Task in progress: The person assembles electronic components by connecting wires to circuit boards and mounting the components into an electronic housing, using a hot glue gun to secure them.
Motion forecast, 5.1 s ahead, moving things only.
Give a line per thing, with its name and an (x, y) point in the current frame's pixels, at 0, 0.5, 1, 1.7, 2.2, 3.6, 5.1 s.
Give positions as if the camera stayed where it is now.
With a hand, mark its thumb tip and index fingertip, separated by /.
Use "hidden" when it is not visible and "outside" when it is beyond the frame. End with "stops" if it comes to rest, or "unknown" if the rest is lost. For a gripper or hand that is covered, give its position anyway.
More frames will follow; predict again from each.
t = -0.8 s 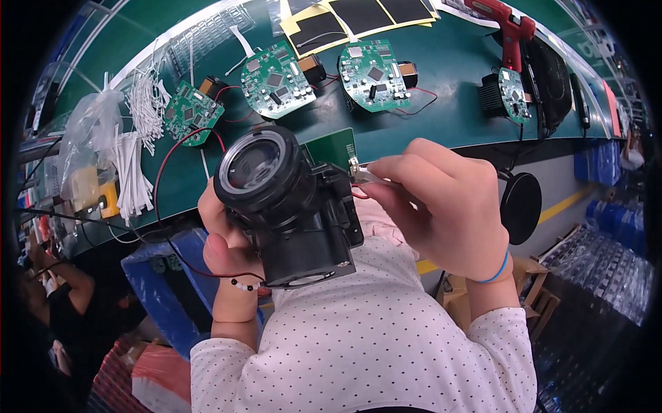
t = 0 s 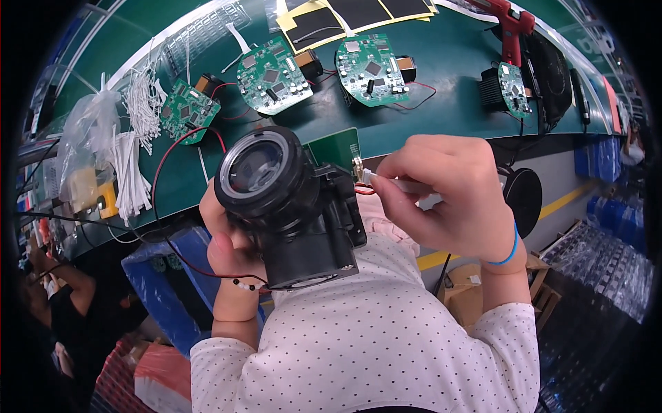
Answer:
black lens assembly with green circuit board: (296, 212) (306, 215) (298, 222) (309, 225) (289, 251) (193, 299) (196, 287)
white flat ribbon cable: (405, 187) (370, 179) (360, 179) (394, 189) (378, 198) (173, 247) (213, 196)
left hand: (188, 252)/(220, 163) (292, 242)/(256, 154) (304, 275)/(233, 176) (311, 266)/(276, 173) (295, 290)/(259, 204) (169, 316)/(170, 275) (174, 311)/(165, 280)
right hand: (386, 183)/(399, 185) (382, 189)/(395, 199) (375, 192)/(383, 201) (366, 178)/(374, 164) (351, 201)/(372, 191) (173, 194)/(156, 177) (143, 89)/(149, 85)

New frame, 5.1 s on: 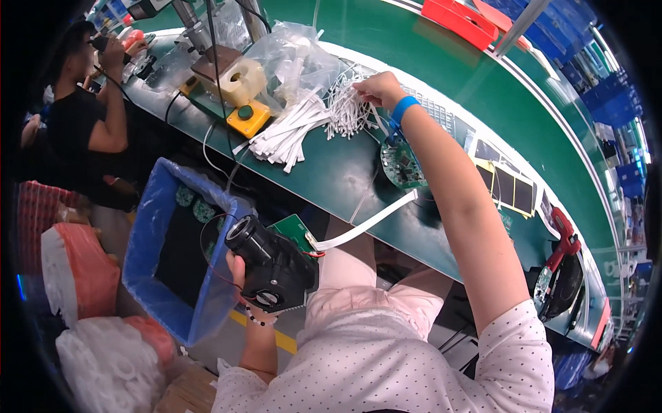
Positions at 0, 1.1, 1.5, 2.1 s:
black lens assembly with green circuit board: (273, 264) (291, 262) (331, 260) (395, 279)
white flat ribbon cable: (368, 224) (387, 230) (420, 254) (444, 293)
thin white connector wire: hidden (378, 52) (465, 189) (484, 282)
left hand: (226, 261)/(245, 231) (250, 252)/(260, 230) (277, 238)/(313, 212) (370, 258)/(381, 230)
right hand: (354, 89)/(359, 92) (376, 53)/(369, 46) (482, 192)/(459, 195) (474, 282)/(477, 280)

